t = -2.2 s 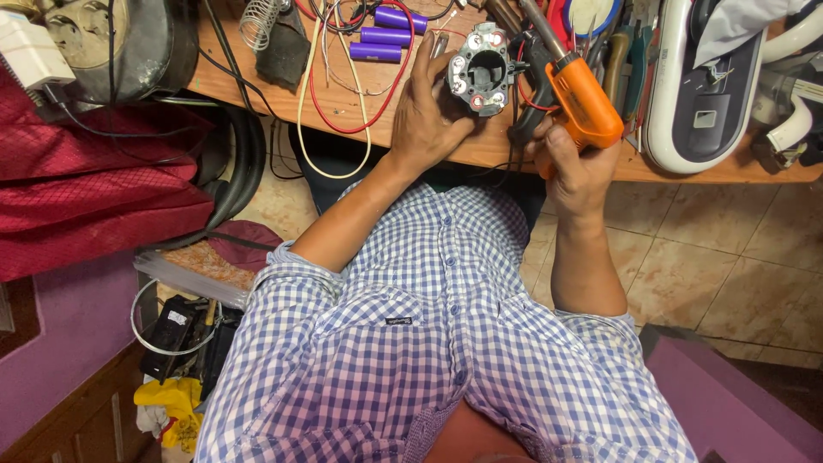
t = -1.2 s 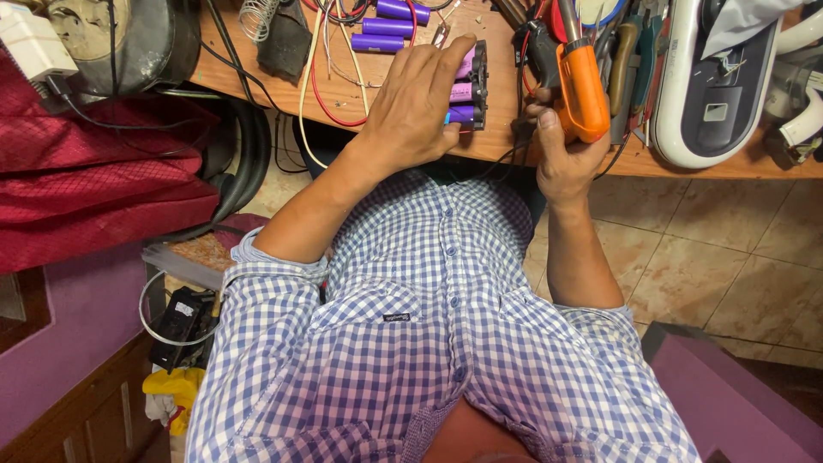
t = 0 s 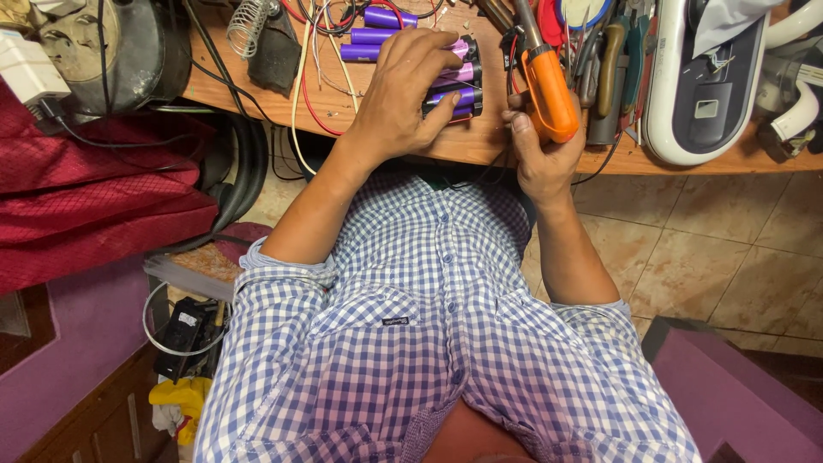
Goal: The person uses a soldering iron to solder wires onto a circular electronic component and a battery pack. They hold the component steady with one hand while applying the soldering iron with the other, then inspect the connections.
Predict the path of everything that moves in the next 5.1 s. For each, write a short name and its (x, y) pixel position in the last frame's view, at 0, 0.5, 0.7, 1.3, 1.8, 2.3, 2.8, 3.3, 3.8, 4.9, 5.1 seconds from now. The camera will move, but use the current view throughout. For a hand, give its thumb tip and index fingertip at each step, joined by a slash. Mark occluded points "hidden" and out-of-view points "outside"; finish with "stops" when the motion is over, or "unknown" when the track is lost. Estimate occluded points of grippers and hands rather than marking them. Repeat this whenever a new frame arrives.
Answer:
orange soldering iron: (547, 80) (561, 101) (561, 114) (568, 112) (566, 110) (568, 111) (574, 134) (569, 143) (570, 141) (554, 144) (550, 134)
thin solder wire: (336, 87) (336, 87) (336, 87) hidden hidden hidden (431, 43) (457, 47) hidden (438, 41) hidden
left hand: (456, 98)/(456, 64) (459, 77)/(461, 68) (459, 75)/(460, 66) (350, 61)/(362, 46) (352, 87)/(352, 79) (381, 93)/(388, 73) (420, 63)/(414, 56) (450, 67)/(455, 43) (455, 80)/(462, 68) (425, 61)/(426, 62) (432, 72)/(440, 60)
right hand: (519, 118)/(538, 84) (532, 139)/(551, 100) (534, 149)/(556, 109) (541, 147)/(559, 114) (539, 145)/(556, 111) (542, 146)/(558, 114) (548, 166)/(567, 129) (553, 165)/(560, 141) (554, 165)/(561, 142) (539, 169)/(547, 143) (533, 158)/(543, 131)

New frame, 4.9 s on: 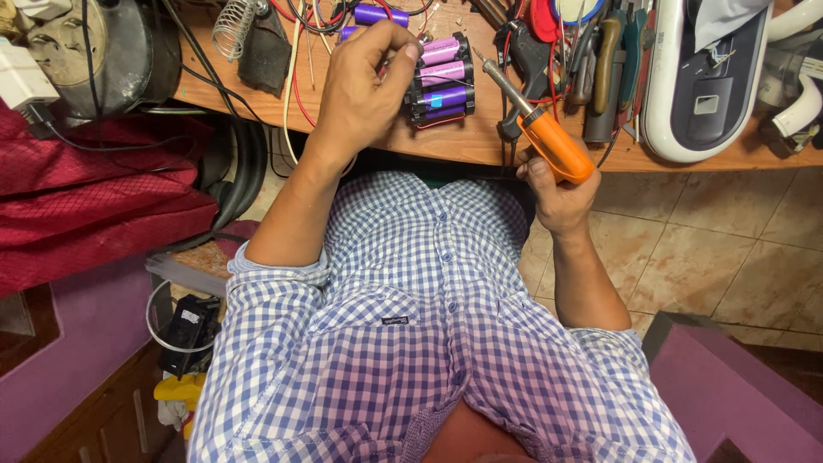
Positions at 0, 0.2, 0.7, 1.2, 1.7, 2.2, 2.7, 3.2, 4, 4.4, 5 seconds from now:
orange soldering iron: (548, 135) (543, 125) (544, 119) (544, 133) (539, 138) (542, 136) (536, 143) stops
left hand: (412, 53)/(414, 55) (420, 65)/(428, 53) (426, 64)/(429, 54) (438, 69)/(443, 63) (437, 64)/(436, 57) (436, 66)/(433, 61) stops
right hand: (533, 161)/(541, 135) (526, 150)/(536, 123) (526, 148)/(534, 123) (528, 156)/(528, 143) (524, 165)/(532, 143) (526, 163)/(536, 138) (520, 166)/(527, 144) stops

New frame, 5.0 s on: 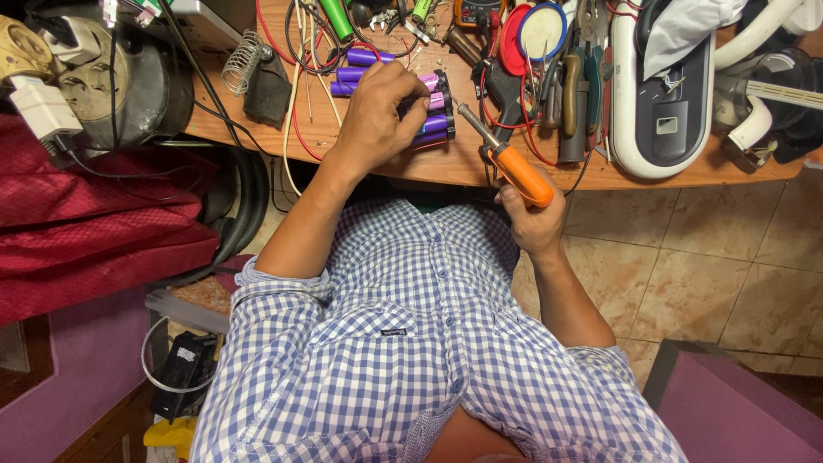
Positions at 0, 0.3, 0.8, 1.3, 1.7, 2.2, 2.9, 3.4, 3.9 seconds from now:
orange soldering iron: (517, 167) (530, 162) (529, 154) (530, 154) (529, 157) (522, 163) (518, 171) stops
left hand: (423, 101)/(420, 97) (379, 75)/(380, 72) (375, 92)/(377, 70) (362, 110)/(357, 99) (434, 111)/(429, 106) (431, 105)/(428, 100) stops
right hand: (505, 187)/(511, 167) (517, 183)/(523, 158) (519, 176)/(522, 155) (519, 175)/(524, 155) (518, 179)/(522, 157) (508, 183)/(515, 161) (505, 190)/(512, 170) stops

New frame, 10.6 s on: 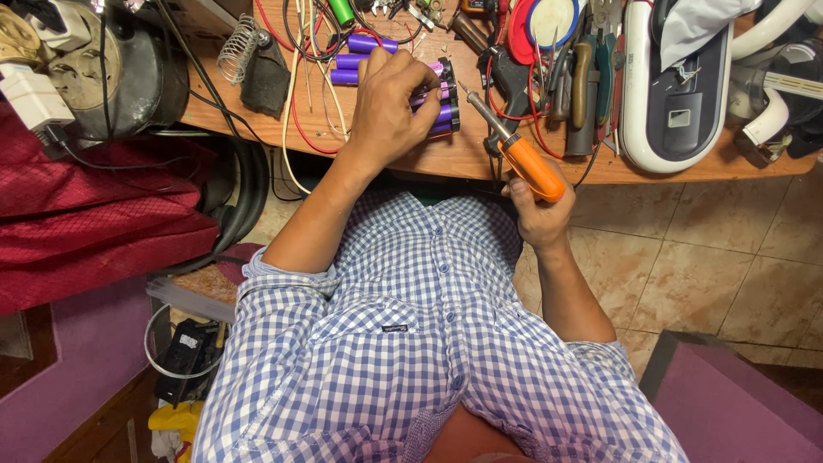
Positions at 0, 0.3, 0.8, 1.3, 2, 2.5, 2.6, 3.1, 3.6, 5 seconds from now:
orange soldering iron: (529, 159) (529, 160) (532, 158) (532, 157) (533, 152) (456, 144) (428, 146) (269, 165) (239, 115) (234, 109)
left hand: (436, 91)/(432, 89) (436, 92)/(431, 89) (432, 96)/(432, 88) (434, 103)/(441, 88) (436, 113)/(441, 88) (360, 110)/(361, 98) (337, 113)/(341, 99) (210, 135)/(202, 121) (183, 150)/(186, 136) (436, 120)/(434, 53)
right hand: (514, 180)/(520, 159) (515, 180)/(521, 159) (517, 179)/(524, 155) (519, 178)/(526, 155) (520, 173)/(525, 151) (454, 192)/(458, 146) (429, 199)/(432, 145) (301, 225)/(287, 168) (250, 162)/(249, 105) (456, 133)/(484, 90)

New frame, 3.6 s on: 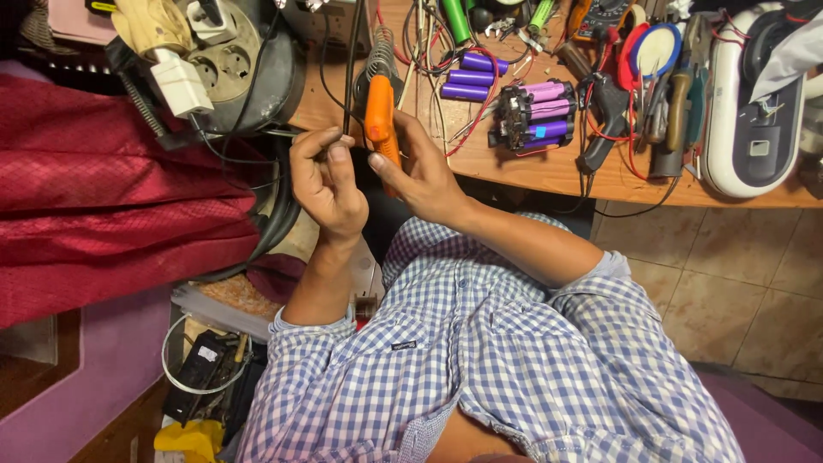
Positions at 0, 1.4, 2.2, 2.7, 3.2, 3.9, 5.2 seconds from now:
round battery pack with purple and pink cells: (535, 117) (539, 109) (548, 116) (546, 115) (548, 110) (550, 115) (555, 113)
left hand: (342, 144)/(344, 131) (535, 137)/(545, 75) (562, 142)/(534, 97) (552, 152)/(529, 104) (541, 139)/(529, 106) (538, 144)/(526, 110) (540, 149)/(532, 111)
right hand: (374, 162)/(380, 107) (547, 151)/(573, 113) (559, 149)/(595, 99) (550, 146)/(580, 101) (544, 143)/(578, 95) (542, 149)/(579, 102) (558, 148)/(579, 111)

